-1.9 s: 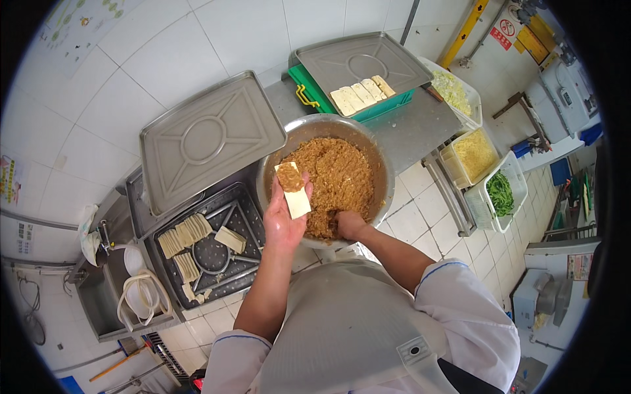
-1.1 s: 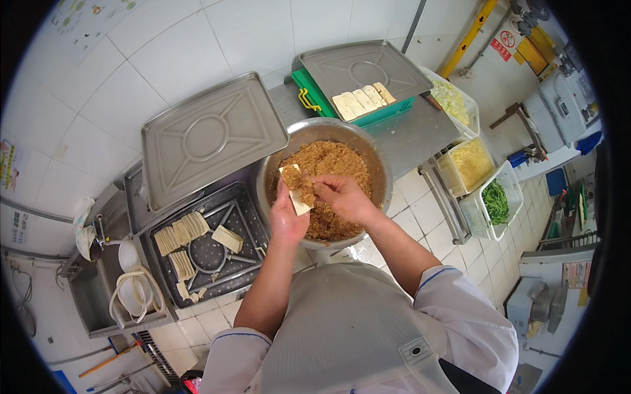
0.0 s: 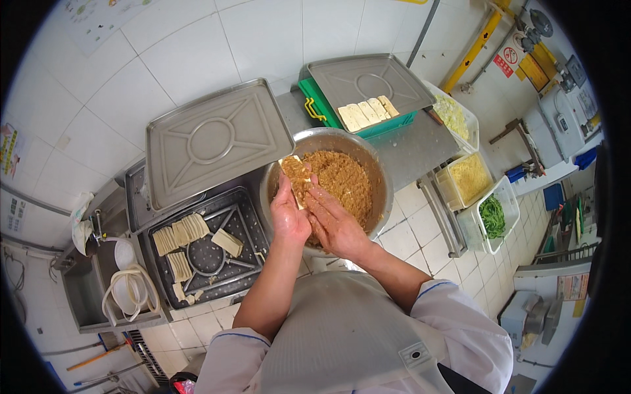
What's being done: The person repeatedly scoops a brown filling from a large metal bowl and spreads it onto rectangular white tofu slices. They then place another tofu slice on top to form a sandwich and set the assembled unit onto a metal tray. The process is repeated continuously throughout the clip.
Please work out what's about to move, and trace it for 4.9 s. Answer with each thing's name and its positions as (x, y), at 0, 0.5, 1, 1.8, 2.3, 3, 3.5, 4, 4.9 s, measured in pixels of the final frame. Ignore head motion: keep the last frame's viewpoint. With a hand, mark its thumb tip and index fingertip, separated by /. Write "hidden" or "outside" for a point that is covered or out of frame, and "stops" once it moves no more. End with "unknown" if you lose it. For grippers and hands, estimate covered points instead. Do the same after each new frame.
tofu slice spread with filling: (296, 180) (300, 183) (306, 186) (305, 187) (317, 192) (261, 229) (228, 260) (203, 278) (230, 257)
left hand: (281, 177)/(292, 162) (285, 179)/(294, 162) (292, 181)/(305, 164) (294, 181)/(298, 164) (304, 185)/(312, 171) (246, 228)/(258, 213) (213, 257)/(223, 244) (191, 276)/(198, 266) (219, 252)/(225, 246)
right hand: (312, 220)/(309, 199) (317, 213)/(319, 190) (321, 199)/(328, 193) (335, 187)/(338, 185) (326, 187)/(329, 182) (308, 208)/(307, 200) (296, 200)/(290, 197) (237, 252)/(240, 235) (241, 250)/(247, 234)

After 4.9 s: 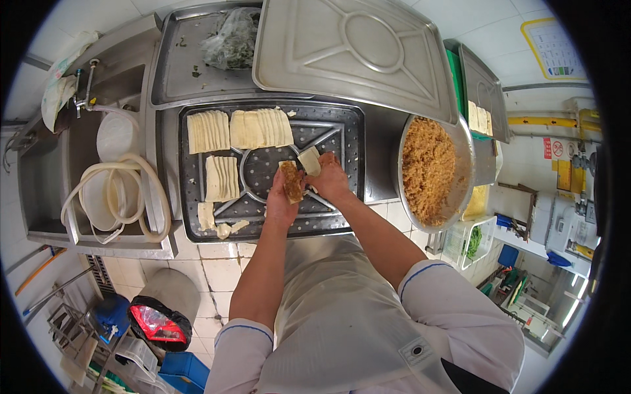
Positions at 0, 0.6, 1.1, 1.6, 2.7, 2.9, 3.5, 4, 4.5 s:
tofu slice spread with filling: (291, 182) (289, 182) (284, 175) (301, 156) (456, 157) (471, 163) (485, 169) (490, 127) (474, 125)
plain white tofu slice: (311, 163) (309, 171) (317, 163) (317, 151) (465, 159) (478, 163) (490, 171) (494, 129) (477, 125)
left hand: (280, 171)/(286, 164) (275, 172)/(286, 163) (261, 167)/(278, 151) (285, 143)/(305, 123) (449, 145)/(456, 131) (459, 153)/(462, 139) (491, 163)/(488, 156) (497, 122)/(490, 117) (477, 114)/(472, 108)
right hand: (307, 177)/(321, 160) (306, 171)/(311, 164) (320, 162)/(310, 148) (317, 152)/(311, 128) (469, 175)/(476, 156) (483, 172)/(494, 151) (489, 179)/(484, 170) (494, 133)/(487, 130) (478, 129)/(477, 126)

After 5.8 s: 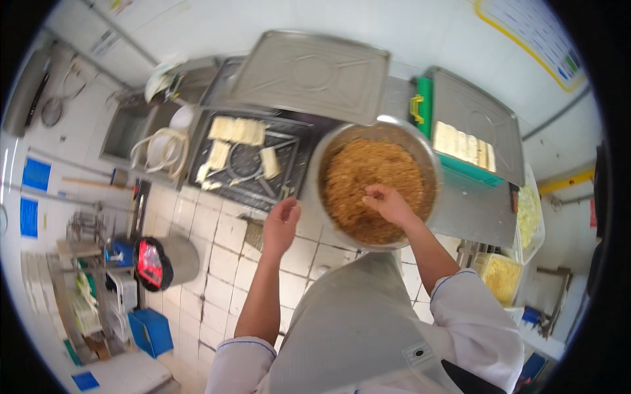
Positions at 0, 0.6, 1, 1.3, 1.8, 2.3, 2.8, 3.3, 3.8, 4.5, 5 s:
tofu slice spread with filling: (270, 163) (270, 163) (273, 165) (272, 164) (270, 162) (247, 158) (266, 161) (341, 167) (370, 174) (371, 158) (380, 152)
left hand: (297, 208)/(293, 201) (263, 173)/(261, 170) (272, 165)/(273, 158) (269, 168)/(271, 162) (269, 169)/(270, 166) (241, 161)/(261, 166) (260, 148)/(277, 145) (328, 149)/(347, 150) (364, 157)/(387, 160) (364, 146)/(393, 153) (367, 137)/(393, 141)
right hand: (364, 199)/(367, 191) (276, 188)/(284, 178) (276, 183)/(285, 173) (275, 182)/(282, 175) (274, 177)/(281, 173) (242, 175)/(244, 172) (395, 215)/(398, 214) (377, 222)/(380, 222) (370, 181)/(382, 155) (357, 177)/(385, 155) (347, 188)/(374, 160)

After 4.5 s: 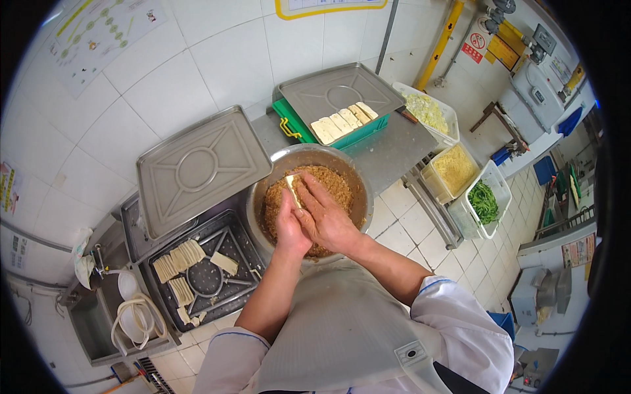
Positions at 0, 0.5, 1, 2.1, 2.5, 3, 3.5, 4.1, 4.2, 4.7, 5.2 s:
tofu slice spread with filling: (295, 194) (295, 185) (281, 198) (281, 197) (287, 191) (294, 194) (302, 200) (233, 252) (215, 276) (198, 309) (197, 309)
plain white tofu slice: (224, 263) (224, 263) (224, 263) (224, 263) (224, 263) (224, 263) (224, 263) (224, 263) (224, 263) (230, 260) (236, 258)
left hand: (282, 191)/(304, 176) (278, 183)/(297, 169) (257, 190)/(273, 175) (266, 190)/(285, 178) (266, 183)/(288, 169) (275, 183)/(293, 170) (284, 188)/(301, 175) (216, 253)/(221, 235) (199, 276)/(201, 260) (188, 308)/(191, 294) (190, 308)/(193, 295)
right hand: (298, 214)/(302, 184) (299, 228)/(299, 194) (326, 249)/(326, 246) (298, 216)/(291, 209) (309, 216)/(302, 205) (311, 193)/(312, 186) (309, 200)/(303, 181) (314, 197)/(317, 192) (289, 225)/(290, 220) (237, 264)/(242, 251) (240, 261)/(249, 248)

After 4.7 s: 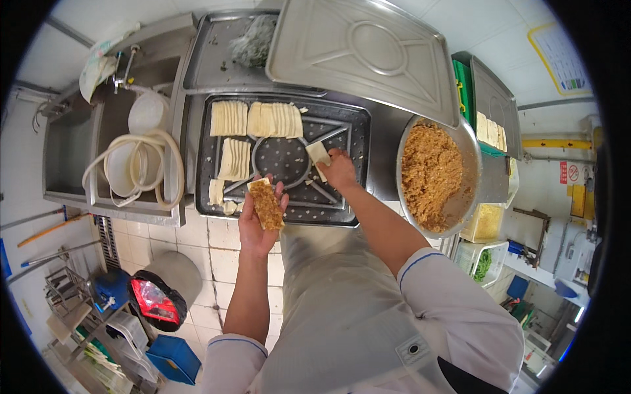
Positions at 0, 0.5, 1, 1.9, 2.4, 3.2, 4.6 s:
tofu slice spread with filling: (265, 204) (257, 200) (263, 201) (276, 184) (292, 173) (427, 176) (492, 138)
plain white tofu slice: (318, 158) (324, 159) (322, 161) (302, 164) (295, 167) (441, 179) (500, 138)
left hand: (246, 193)/(257, 176) (239, 190)/(253, 175) (246, 189)/(259, 175) (259, 173)/(270, 161) (281, 157)/(301, 147) (430, 160)/(435, 152) (495, 133)/(490, 124)
right hand: (317, 165)/(329, 155) (320, 164)/(338, 157) (318, 163)/(331, 159) (301, 157)/(302, 153) (300, 172)/(306, 154) (436, 184)/(427, 176) (496, 141)/(491, 143)

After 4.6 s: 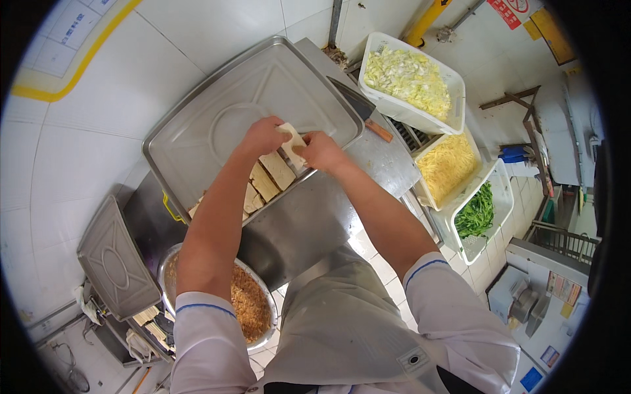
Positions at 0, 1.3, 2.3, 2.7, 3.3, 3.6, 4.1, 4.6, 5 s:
white tofu slice: (173, 313) (173, 313) (182, 310) (179, 312) (176, 315) (167, 321) (167, 335) (184, 336) (200, 330)
left hand: (289, 136)/(281, 124) (200, 339)/(196, 334) (181, 310)/(186, 305) (179, 311)/(183, 304) (173, 314)/(179, 305) (168, 319)/(175, 307) (160, 332)/(162, 322) (169, 329)/(179, 317) (187, 318)/(200, 308)
right hand: (294, 150)/(300, 151) (220, 330)/(218, 318) (188, 306)/(191, 296) (188, 304)/(186, 295) (189, 307)/(189, 302) (178, 321)/(177, 318) (220, 292)/(221, 283) (267, 292)/(271, 291) (219, 327)/(218, 316)

